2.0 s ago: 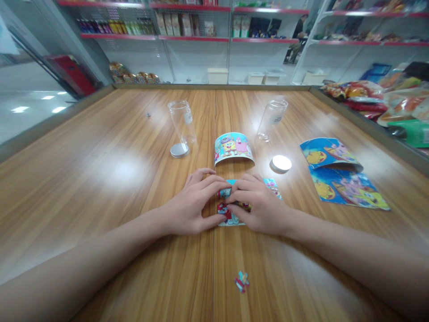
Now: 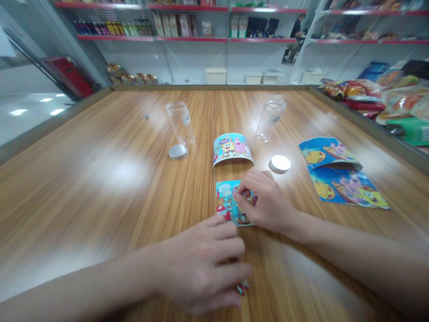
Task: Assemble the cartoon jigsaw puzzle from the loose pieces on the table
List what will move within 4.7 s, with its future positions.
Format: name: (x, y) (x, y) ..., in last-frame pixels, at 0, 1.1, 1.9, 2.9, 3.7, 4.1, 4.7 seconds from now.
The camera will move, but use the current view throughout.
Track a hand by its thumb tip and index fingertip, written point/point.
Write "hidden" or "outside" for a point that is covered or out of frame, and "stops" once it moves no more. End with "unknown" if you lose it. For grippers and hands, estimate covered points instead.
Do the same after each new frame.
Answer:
red and turquoise jigsaw piece: (243, 285) (220, 197) (224, 195) (223, 202) (222, 204) hidden hidden
left hand: (240, 288)/(244, 266) (217, 197)/(217, 196) (220, 198)/(222, 195) (218, 203)/(221, 202) (216, 200)/(221, 199) (214, 199)/(220, 198) outside
right hand: (239, 193)/(244, 198) (237, 195)/(242, 200) (227, 198)/(232, 203) (232, 204)/(231, 202) (229, 206)/(230, 210) (255, 208)/(252, 212) outside/(354, 312)

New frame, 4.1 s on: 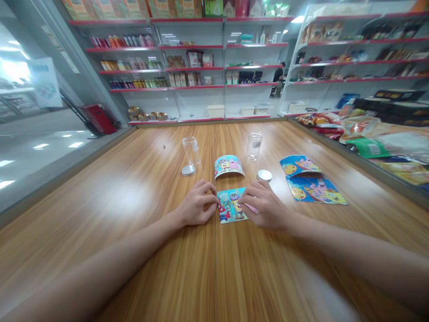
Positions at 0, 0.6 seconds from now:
left hand: (215, 203)/(220, 203) outside/(179, 281)
right hand: (244, 206)/(244, 209) (337, 317)/(326, 284)

